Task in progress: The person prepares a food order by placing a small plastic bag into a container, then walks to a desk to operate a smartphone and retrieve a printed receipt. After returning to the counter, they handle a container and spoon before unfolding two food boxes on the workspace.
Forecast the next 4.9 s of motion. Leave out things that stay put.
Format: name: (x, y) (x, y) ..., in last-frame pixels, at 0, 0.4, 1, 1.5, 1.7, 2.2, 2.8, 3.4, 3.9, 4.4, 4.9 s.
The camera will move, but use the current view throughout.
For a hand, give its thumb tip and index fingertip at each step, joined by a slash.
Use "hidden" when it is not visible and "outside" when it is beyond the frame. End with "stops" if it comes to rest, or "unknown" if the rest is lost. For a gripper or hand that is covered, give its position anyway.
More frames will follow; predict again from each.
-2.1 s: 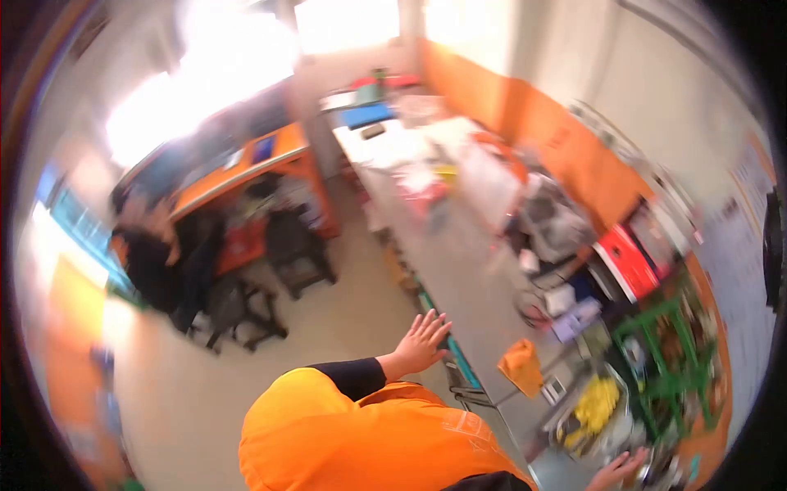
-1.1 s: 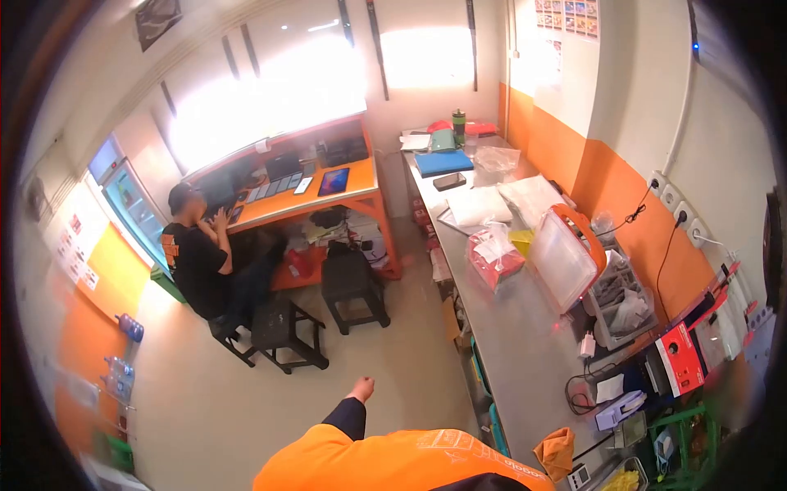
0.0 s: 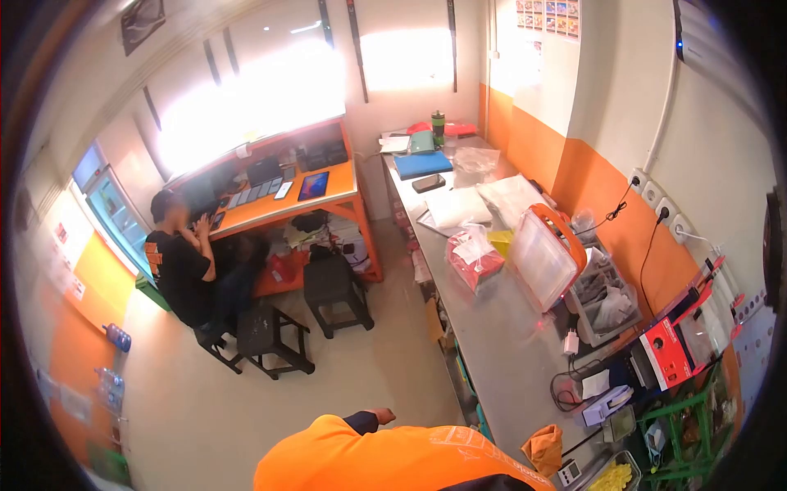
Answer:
steel tray of scrambled eggs: (611, 475) outside outside (608, 481) stops
left hand: (394, 417)/(387, 422) (379, 411)/(372, 416) (412, 417)/(404, 418) (430, 426)/(423, 424) (434, 433)/(427, 430) (455, 482)/(449, 475) outside outside outside outside outside
right hand: (609, 480)/(625, 480) outside outside outside outside unknown

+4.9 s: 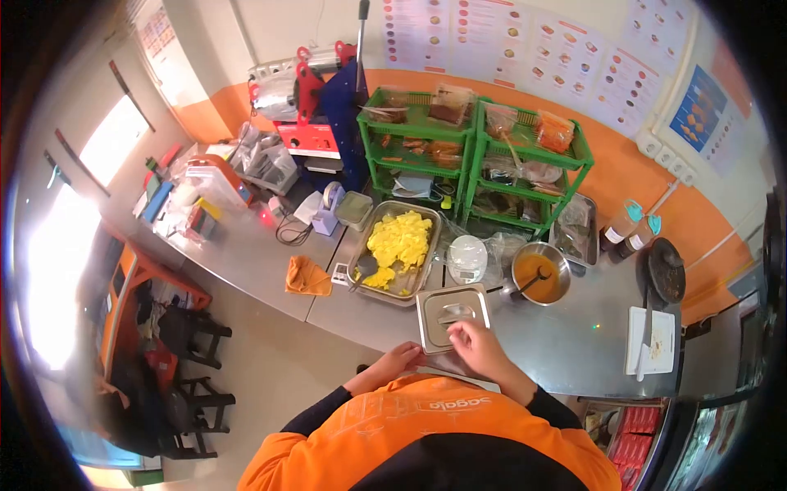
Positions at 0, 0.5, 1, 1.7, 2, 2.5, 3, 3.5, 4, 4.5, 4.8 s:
square steel lid: (454, 317) (451, 316) (577, 340) (556, 346) (564, 345) stops
black sauce ladle: (486, 344) (465, 334) stops
small clear plastic bag: hidden hidden hidden hidden hidden hidden (236, 206) (239, 209) (219, 223) hidden hidden
left hand: (417, 348)/(423, 353) (414, 340)/(418, 346) (407, 336)/(412, 340) (344, 328)/(347, 326) (288, 297)/(289, 294) (249, 202)/(250, 201) unknown
right hand: (452, 343)/(450, 337) (455, 315)/(453, 309) (576, 338)/(581, 334) (572, 326)/(587, 319) (576, 293)/(590, 289) (523, 301)/(542, 292) unknown

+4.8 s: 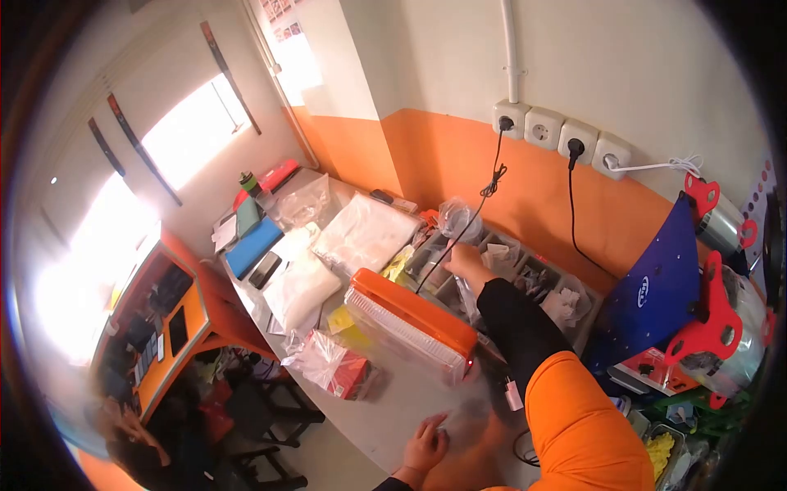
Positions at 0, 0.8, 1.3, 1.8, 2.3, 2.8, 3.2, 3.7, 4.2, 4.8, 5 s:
small clear plastic bag: hidden hidden (459, 442) (540, 483) hidden hidden hidden hidden hidden hidden hidden
small whitish plastic bag: hidden (506, 323) outside outside outside stops
left hand: (443, 432)/(444, 417) (443, 435)/(446, 421) (444, 434)/(446, 419) (513, 477)/(526, 461) outside outside unknown
right hand: (444, 264)/(451, 249) (526, 330)/(523, 319) outside outside unknown

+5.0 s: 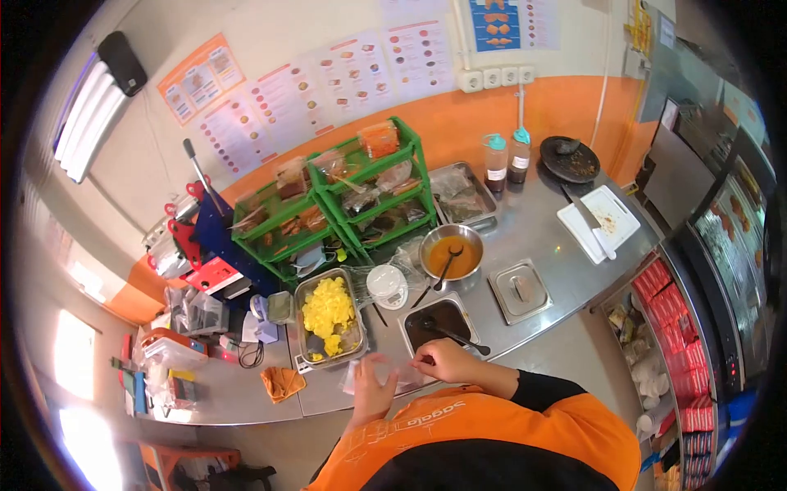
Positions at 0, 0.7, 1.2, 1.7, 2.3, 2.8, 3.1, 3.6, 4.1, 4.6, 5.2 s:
small clear plastic bag: (401, 372) (400, 375) (398, 376) (394, 371) (396, 382) (394, 383) (391, 384) (383, 382) (379, 383) (377, 378) (385, 385)
left hand: (390, 367)/(379, 357) (401, 374)/(396, 371) (397, 376)/(394, 375) (400, 382)/(400, 377) (395, 393)/(388, 400) (392, 393)/(382, 381) (390, 394)/(374, 379) (390, 386)/(378, 376) (387, 384)/(373, 378) (391, 383)/(374, 374) (392, 394)/(374, 387)
right hand: (415, 369)/(417, 364) (405, 377)/(411, 370) (399, 376)/(404, 373) (395, 377)/(403, 373) (406, 383)/(408, 374) (400, 385)/(397, 374) (399, 383)/(398, 370) (386, 384)/(386, 371) (388, 391)/(382, 385) (386, 378)/(380, 375) (394, 387)/(384, 375)

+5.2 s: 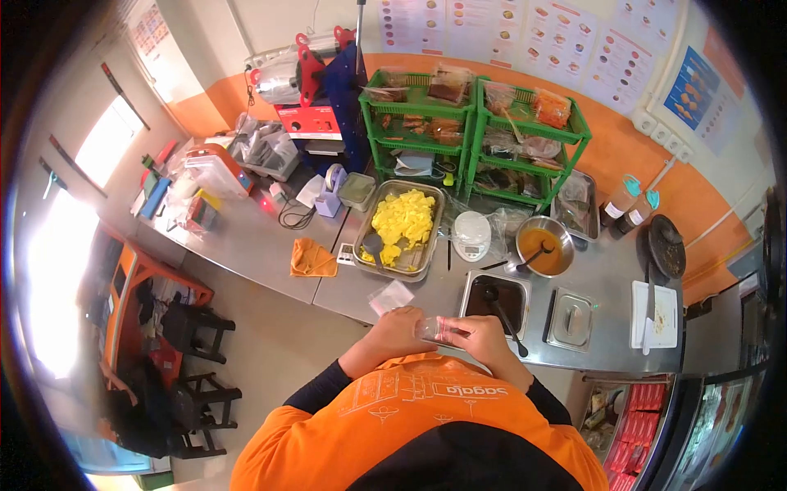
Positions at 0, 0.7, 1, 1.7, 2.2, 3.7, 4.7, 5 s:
small clear plastic bag: (433, 329) (417, 322) (430, 326) (417, 323) hidden hidden hidden (390, 321)
left hand: (431, 341)/(417, 323) (403, 305)/(400, 314) (429, 337)/(430, 311) (419, 335)/(414, 325) (338, 394)/(331, 387) (308, 480)/(298, 477) (350, 377)/(345, 371) (403, 327)/(396, 319)
right hand: (444, 336)/(442, 320) (431, 334)/(431, 316) (438, 337)/(440, 320) (442, 330)/(436, 323) (340, 392)/(313, 382) (300, 490)/(297, 486) (413, 333)/(416, 330) (522, 322)/(542, 317)

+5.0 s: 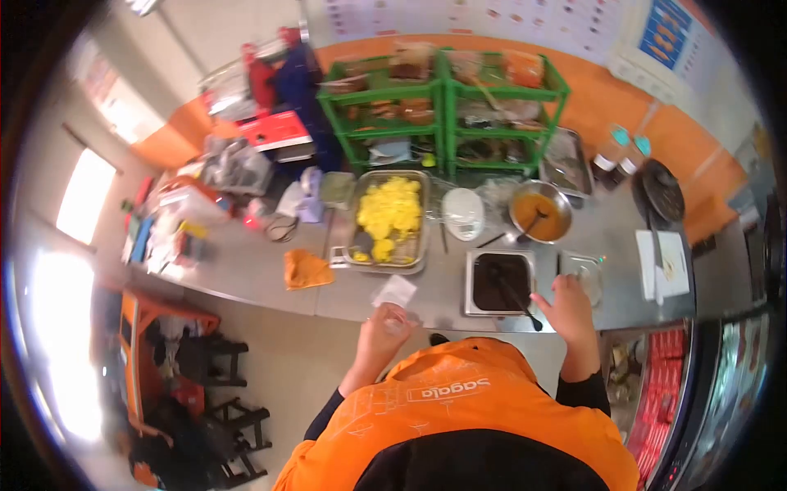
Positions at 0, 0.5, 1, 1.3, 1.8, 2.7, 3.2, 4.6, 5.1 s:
black sauce ladle: (518, 301) (518, 301) (517, 277) (508, 289) (523, 290) (524, 291) hidden hidden hidden
small clear plastic bag: (397, 323) (433, 286) (435, 284) (433, 277) (453, 269) (442, 279) (407, 285) hidden hidden
left hand: (412, 324)/(404, 317) (439, 297)/(432, 286) (446, 296)/(440, 283) (446, 289)/(439, 276) (463, 280)/(458, 267) (450, 282)/(446, 253) (346, 346)/(339, 335) (265, 427)/(272, 429) (224, 420)/(230, 422)
right hand: (535, 295)/(555, 285) (518, 308)/(525, 310) (536, 308)/(534, 297) (530, 308)/(528, 302) (544, 316)/(542, 311) (539, 309)/(549, 296) (424, 263)/(420, 240) (152, 322)/(148, 322) (132, 331)/(129, 330)

